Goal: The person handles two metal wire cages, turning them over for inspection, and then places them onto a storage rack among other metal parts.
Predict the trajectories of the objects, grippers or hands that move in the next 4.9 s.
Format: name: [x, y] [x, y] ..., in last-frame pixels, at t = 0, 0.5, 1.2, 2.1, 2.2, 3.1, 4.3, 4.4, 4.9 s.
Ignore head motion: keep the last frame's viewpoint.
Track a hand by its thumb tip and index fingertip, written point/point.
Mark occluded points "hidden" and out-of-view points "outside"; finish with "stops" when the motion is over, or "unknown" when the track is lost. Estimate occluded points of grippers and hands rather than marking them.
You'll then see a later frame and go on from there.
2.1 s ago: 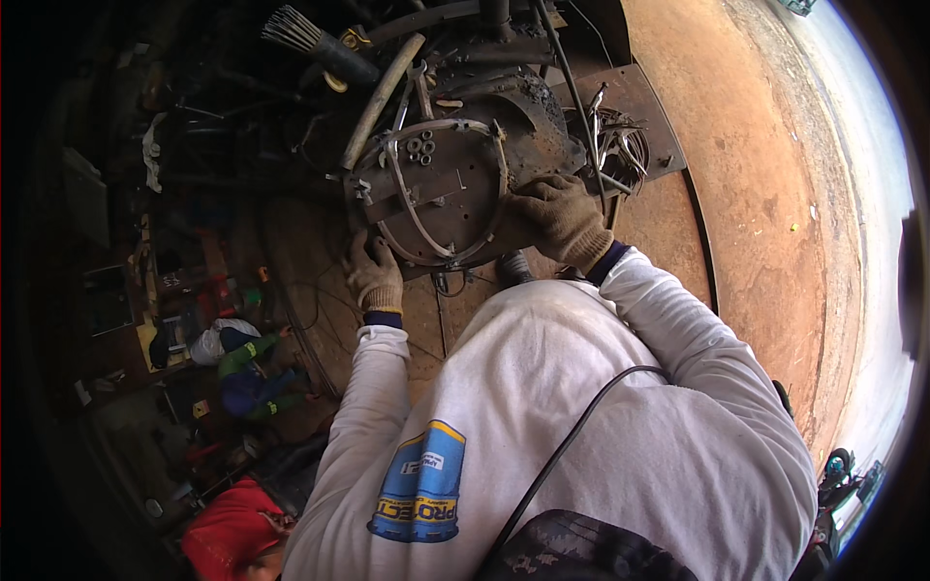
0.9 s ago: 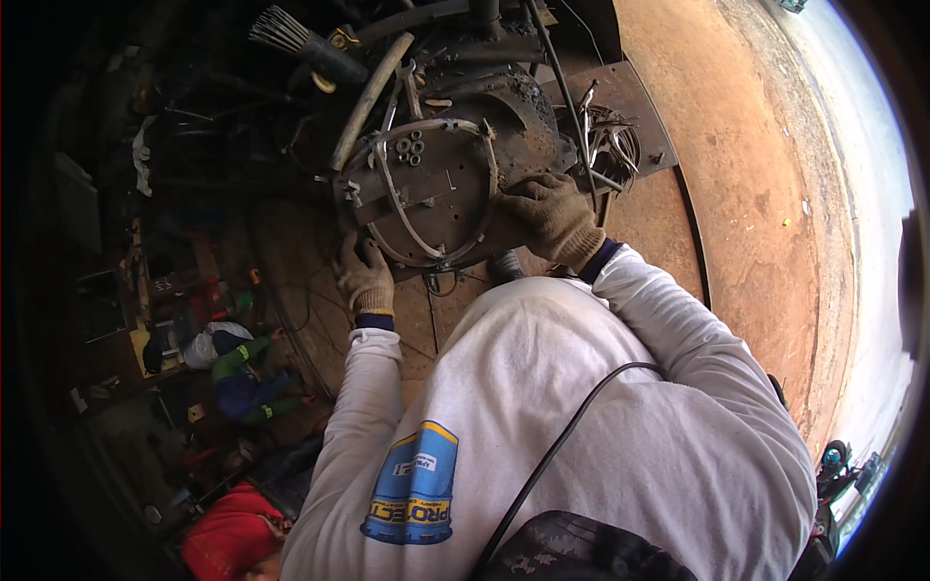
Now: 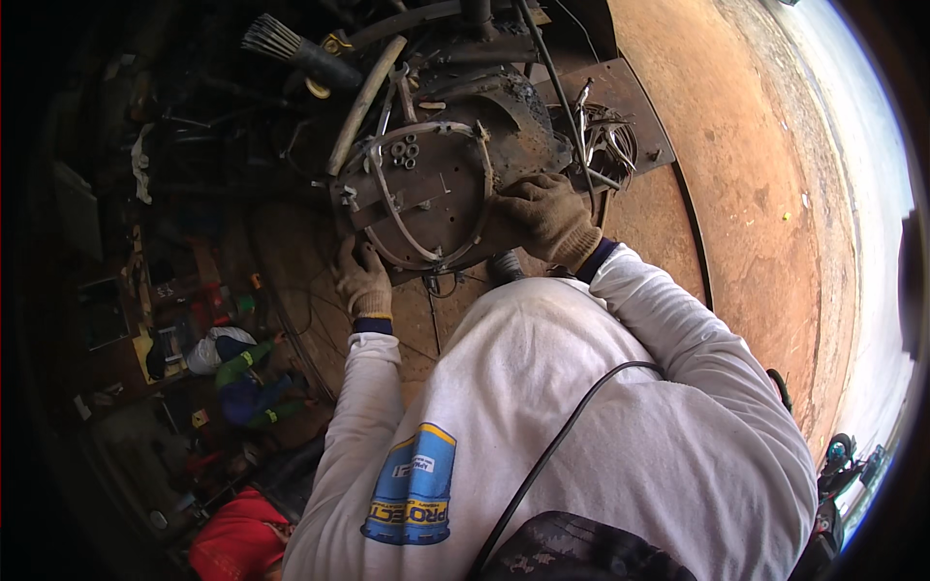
right hand: [515, 225]/[497, 197] [517, 225]/[498, 198] [524, 226]/[508, 203] [526, 216]/[512, 200] stops

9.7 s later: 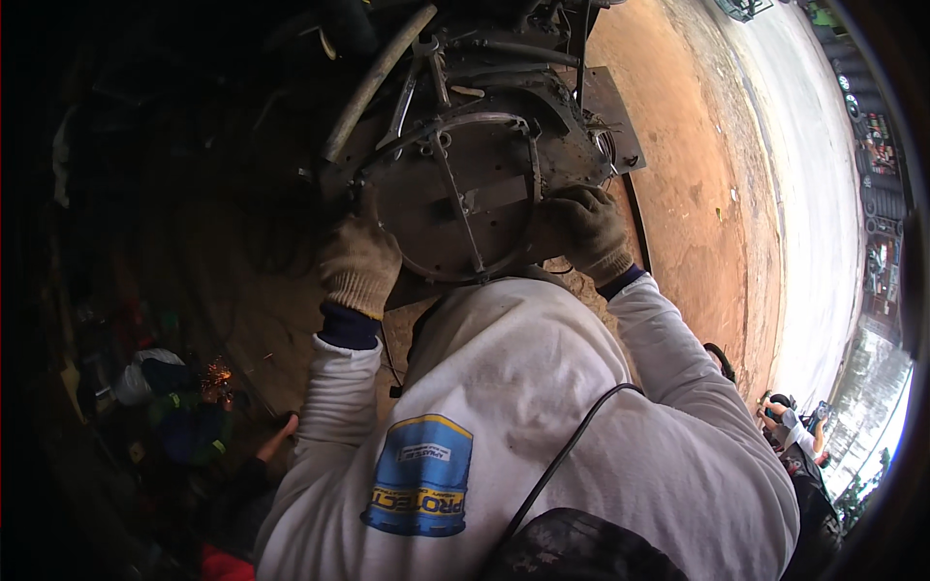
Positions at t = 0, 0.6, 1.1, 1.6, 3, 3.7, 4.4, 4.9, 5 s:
left hand: [375, 226]/[371, 187] [372, 237]/[371, 213] [354, 242]/[321, 237] [347, 251]/[335, 240] [342, 243]/[315, 236] [343, 245]/[319, 234] [347, 243]/[318, 234] [345, 241]/[319, 236] [337, 247]/[311, 241]
right hand: [553, 223]/[549, 204] [553, 225]/[547, 204] [552, 229]/[547, 204] [561, 248]/[551, 214] [553, 256]/[533, 238] [565, 223]/[548, 210] [542, 159]/[533, 148] [546, 198]/[535, 176] [557, 134]/[550, 107]

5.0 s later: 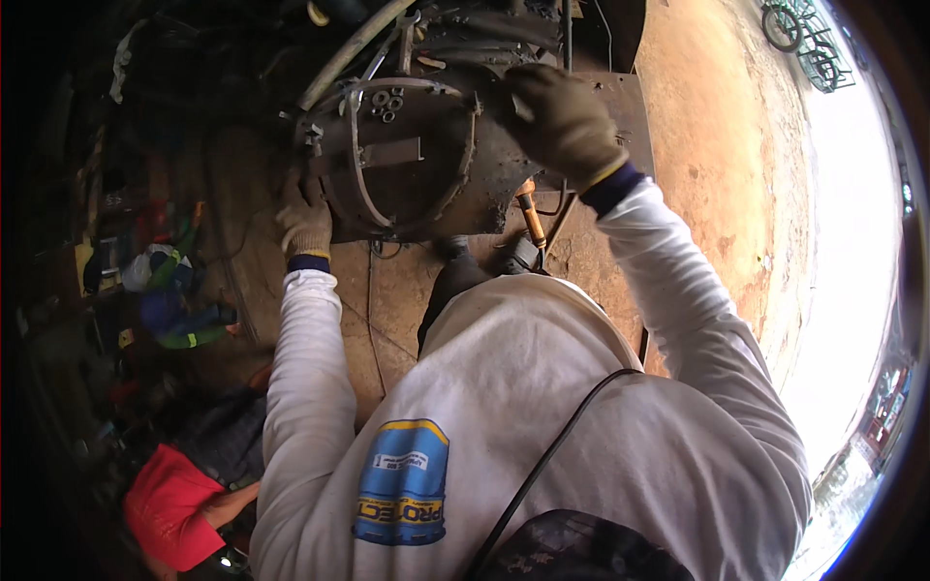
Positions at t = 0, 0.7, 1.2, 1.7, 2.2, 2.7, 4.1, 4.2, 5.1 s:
left hand: [312, 181]/[295, 171] [321, 171]/[303, 159] [358, 182]/[332, 161] [392, 204]/[377, 176] [391, 206]/[381, 179] [392, 206]/[383, 178] [505, 319]/[503, 317] [506, 317]/[503, 315] [378, 265]/[365, 258]
right hand: [499, 109]/[501, 82] [596, 324]/[602, 323] [569, 298]/[574, 292] [584, 314]/[589, 314] [579, 307]/[584, 305] [578, 303]/[584, 301] [622, 205]/[613, 203] [614, 208]/[608, 208] [628, 231]/[628, 233]

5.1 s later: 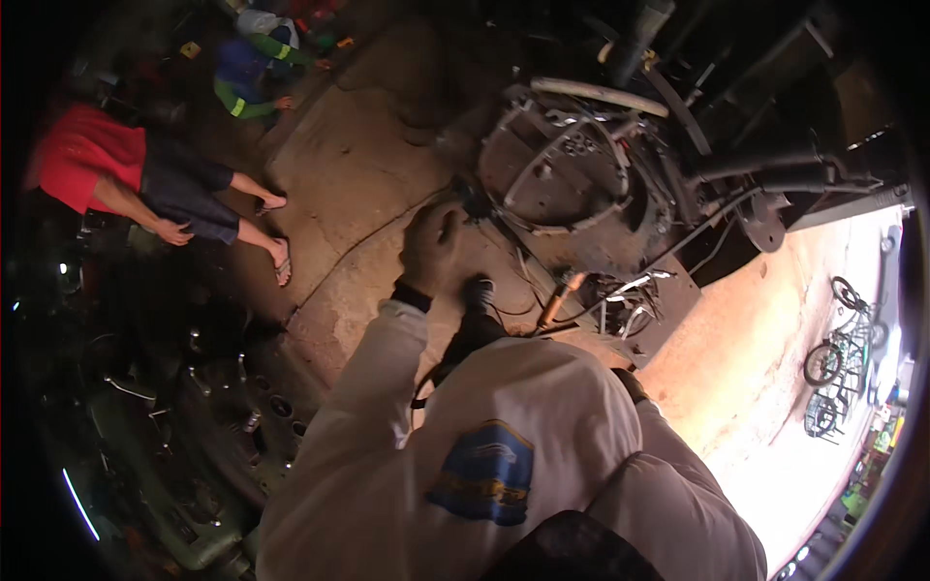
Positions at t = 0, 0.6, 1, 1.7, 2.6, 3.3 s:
left hand: [459, 216]/[456, 202] [528, 116]/[516, 109] [518, 114]/[519, 111] [533, 118]/[531, 111] [513, 115]/[526, 105] [530, 117]/[532, 103]
right hand: [598, 377]/[596, 378] [588, 364]/[585, 364] [584, 363]/[583, 362] [581, 362]/[577, 367] [572, 365]/[573, 366] [572, 368]/[573, 370]

